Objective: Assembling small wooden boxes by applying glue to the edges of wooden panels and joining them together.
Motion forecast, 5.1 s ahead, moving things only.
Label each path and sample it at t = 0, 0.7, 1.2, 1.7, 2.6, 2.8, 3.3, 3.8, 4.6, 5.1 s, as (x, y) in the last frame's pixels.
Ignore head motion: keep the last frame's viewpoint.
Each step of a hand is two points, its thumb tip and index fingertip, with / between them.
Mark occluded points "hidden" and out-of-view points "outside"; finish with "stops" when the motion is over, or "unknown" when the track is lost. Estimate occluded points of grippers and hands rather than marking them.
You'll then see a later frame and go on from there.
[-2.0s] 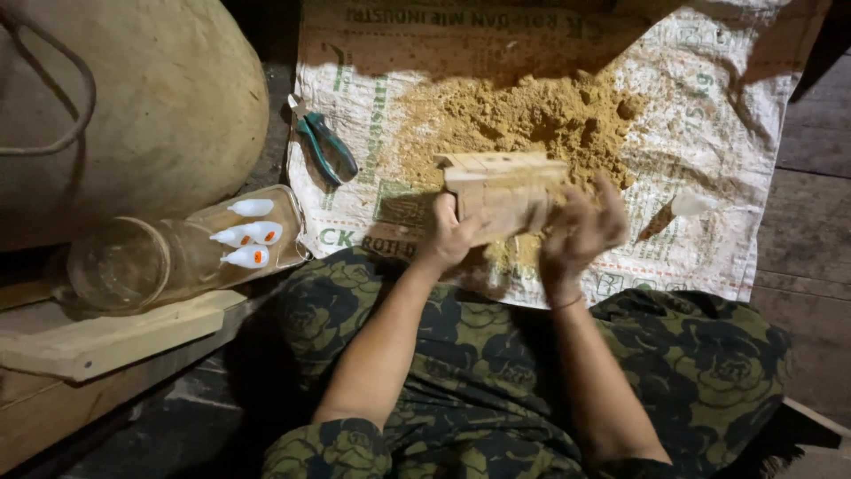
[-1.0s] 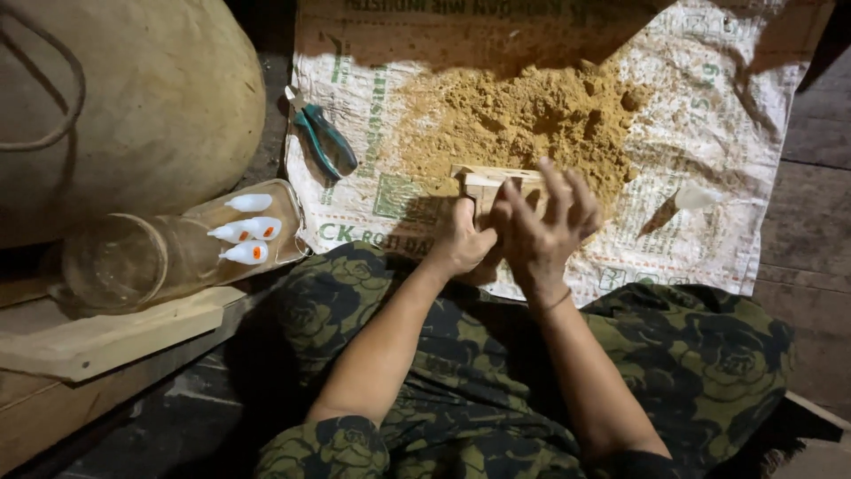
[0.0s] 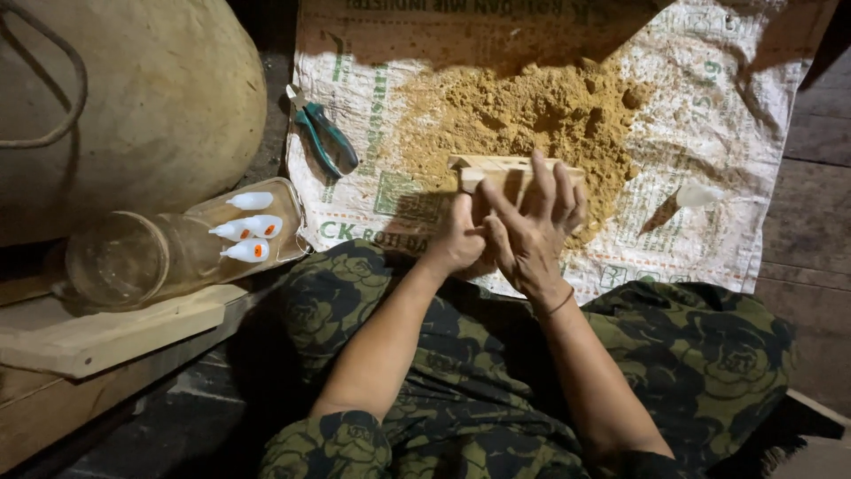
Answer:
left hand: (491, 225)/(488, 215) (495, 218)/(479, 199) (498, 230)/(492, 228) (492, 239)/(487, 235) (493, 243)/(484, 228) (490, 234)/(473, 235) (498, 222)/(482, 217) (487, 228)/(477, 212) (493, 225)/(483, 203) (487, 225)/(477, 203)
right hand: (495, 214)/(486, 181) (569, 209)/(570, 204) (513, 194)/(512, 190) (502, 187)/(514, 173) (513, 173)/(516, 160) (514, 165)/(521, 151) (583, 211)/(585, 206) (573, 187)/(592, 176) (563, 200)/(589, 164) (514, 204)/(526, 178)

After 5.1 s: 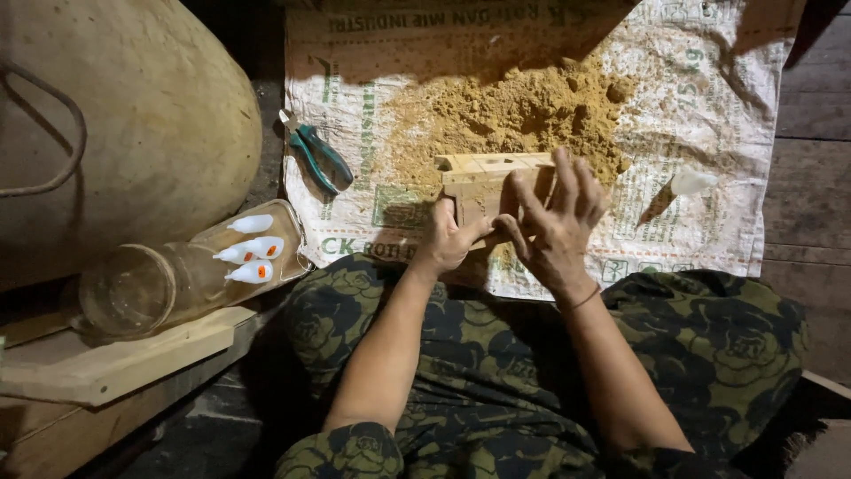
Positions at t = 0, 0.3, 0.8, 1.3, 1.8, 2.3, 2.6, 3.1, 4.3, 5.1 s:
left hand: (481, 227)/(471, 207) (484, 229)/(475, 211) (478, 230)/(463, 229) (477, 228)/(463, 234) (482, 226)/(463, 233) (487, 235)/(477, 215) (482, 223)/(468, 226) (476, 229)/(469, 212) (474, 238)/(470, 222) (479, 242)/(475, 227)
right hand: (502, 205)/(511, 179) (501, 212)/(506, 181) (493, 215)/(488, 189) (476, 217)/(472, 186) (475, 218)/(465, 185) (467, 225)/(448, 194) (580, 190)/(577, 187) (569, 198)/(575, 196) (566, 197)/(573, 184) (564, 199)/(567, 186)

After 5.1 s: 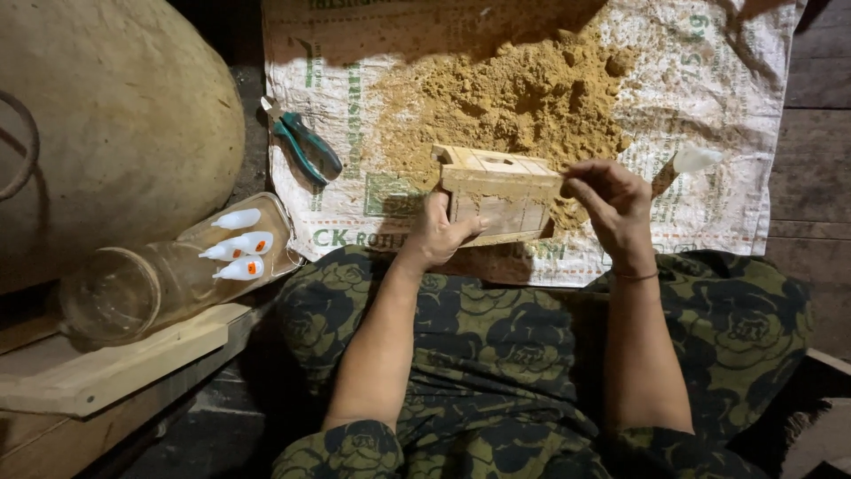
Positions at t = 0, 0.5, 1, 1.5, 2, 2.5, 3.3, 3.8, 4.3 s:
small wooden box: (497, 194) (496, 197) (489, 188) (488, 188) (490, 186) (473, 177) (489, 185) stops
left hand: (476, 230)/(472, 215) (473, 230)/(468, 214) (460, 225)/(452, 210) (474, 219)/(468, 207) (478, 222)/(470, 214) (463, 208)/(453, 202) (481, 216)/(473, 200) (469, 220)/(464, 219) (473, 221)/(467, 211)
right hand: (563, 184)/(566, 171) (559, 186)/(569, 161) (518, 195)/(521, 178) (502, 205)/(500, 182) (485, 207)/(479, 179) (551, 171)/(548, 171) (531, 158)/(534, 169) (475, 191)/(482, 171) (489, 196)/(490, 173)

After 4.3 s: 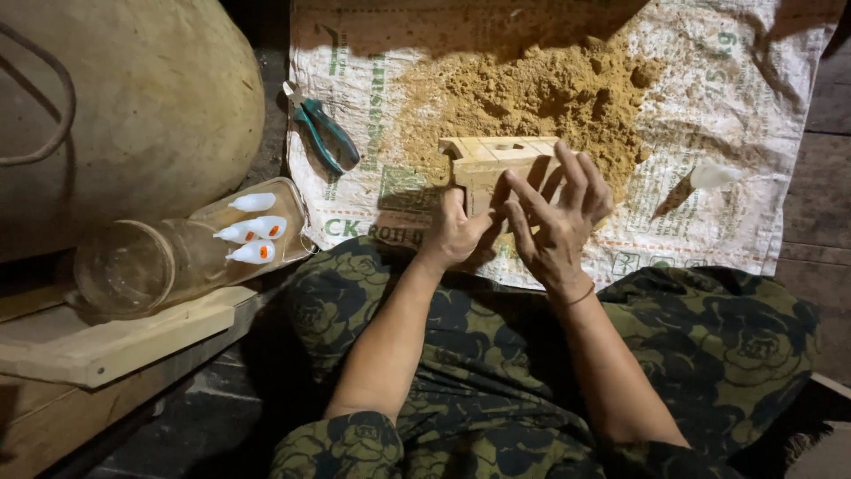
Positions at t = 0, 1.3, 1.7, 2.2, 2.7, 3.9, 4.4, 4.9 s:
right hand: (511, 197)/(513, 173) (568, 168)/(570, 179) (504, 189)/(501, 178) (502, 209)/(498, 172) (485, 213)/(476, 176) (600, 182)/(602, 185) (588, 184)/(603, 171) (586, 186)/(595, 174)

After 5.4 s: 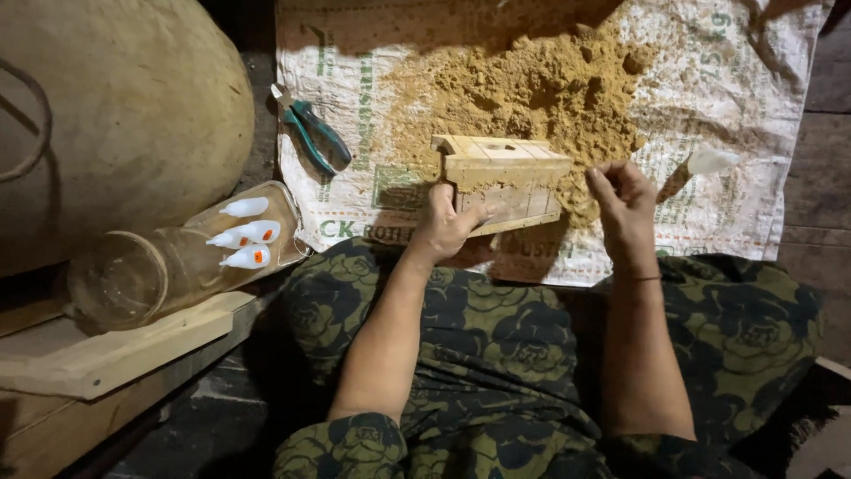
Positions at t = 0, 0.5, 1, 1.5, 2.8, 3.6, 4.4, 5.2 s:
small wooden box: (503, 185) (508, 190) (497, 192) (502, 196) (503, 194) (499, 186) (500, 181) (504, 221)
left hand: (478, 214)/(471, 200) (483, 220)/(478, 201) (468, 217)/(454, 194) (465, 233)/(460, 205) (483, 223)/(475, 203) (479, 222)/(475, 204) (495, 210)/(482, 204) (436, 215)/(473, 190)
right hand: (585, 174)/(587, 176) (567, 177)/(584, 156) (569, 195)/(571, 196) (576, 194)/(580, 188) (602, 164)/(601, 148) (506, 199)/(502, 174) (561, 177)/(572, 159) (703, 161)/(699, 181)

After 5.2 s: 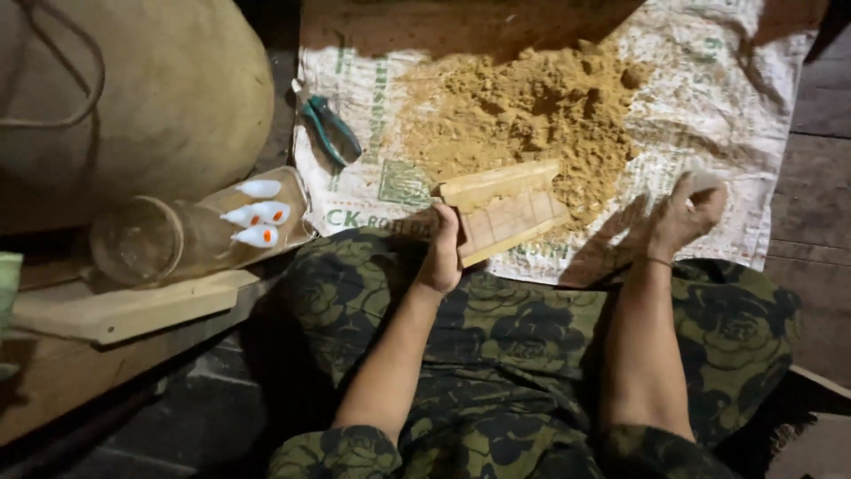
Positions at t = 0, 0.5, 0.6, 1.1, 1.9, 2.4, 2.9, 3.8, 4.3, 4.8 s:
small white glue bottle: (705, 182) (534, 209) (514, 207) (479, 212) (470, 214) (471, 215) (483, 213) (474, 214) (480, 214) (494, 211)
left hand: (439, 200)/(475, 182) (419, 187)/(464, 220) (418, 186)/(457, 221) (424, 192)/(467, 232) (442, 196)/(499, 190) (445, 204)/(492, 186) (444, 203)/(496, 187) (437, 200)/(498, 192) (436, 194)/(493, 197) (433, 185)/(489, 204)
right hand: (693, 170)/(689, 188) (535, 216)/(546, 197) (517, 218)/(526, 196) (489, 214)/(492, 202) (485, 216)/(482, 208) (487, 217)/(482, 211) (499, 215)/(493, 206) (492, 219)/(483, 211) (500, 218)/(491, 209) (508, 216)/(500, 207)

